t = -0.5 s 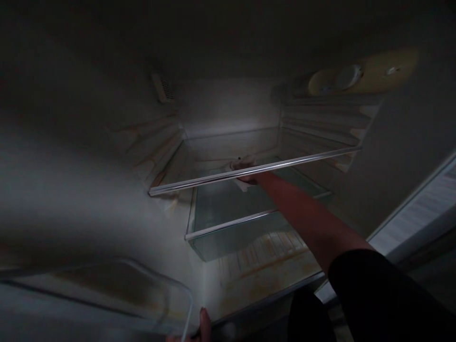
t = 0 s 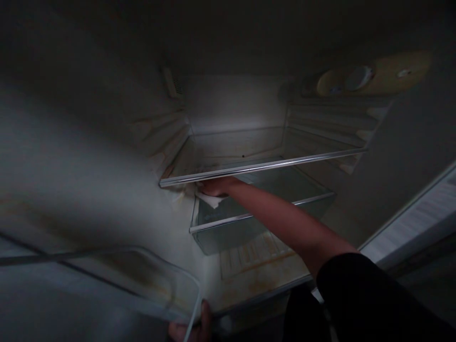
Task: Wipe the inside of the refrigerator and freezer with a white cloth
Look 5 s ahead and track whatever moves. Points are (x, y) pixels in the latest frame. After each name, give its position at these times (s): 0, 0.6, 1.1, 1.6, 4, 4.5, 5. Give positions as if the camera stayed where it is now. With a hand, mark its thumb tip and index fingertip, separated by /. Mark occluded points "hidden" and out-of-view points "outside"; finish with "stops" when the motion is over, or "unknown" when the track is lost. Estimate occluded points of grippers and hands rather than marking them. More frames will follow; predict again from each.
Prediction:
white cloth: (211, 195) (219, 206) (224, 302) (233, 288) (222, 291) (329, 216) (355, 211)
right hand: (196, 189)/(198, 183) (198, 224)/(200, 204) (216, 307)/(207, 277) (225, 297)/(221, 263) (224, 284)/(200, 287) (323, 227)/(318, 210) (349, 213)/(337, 203)

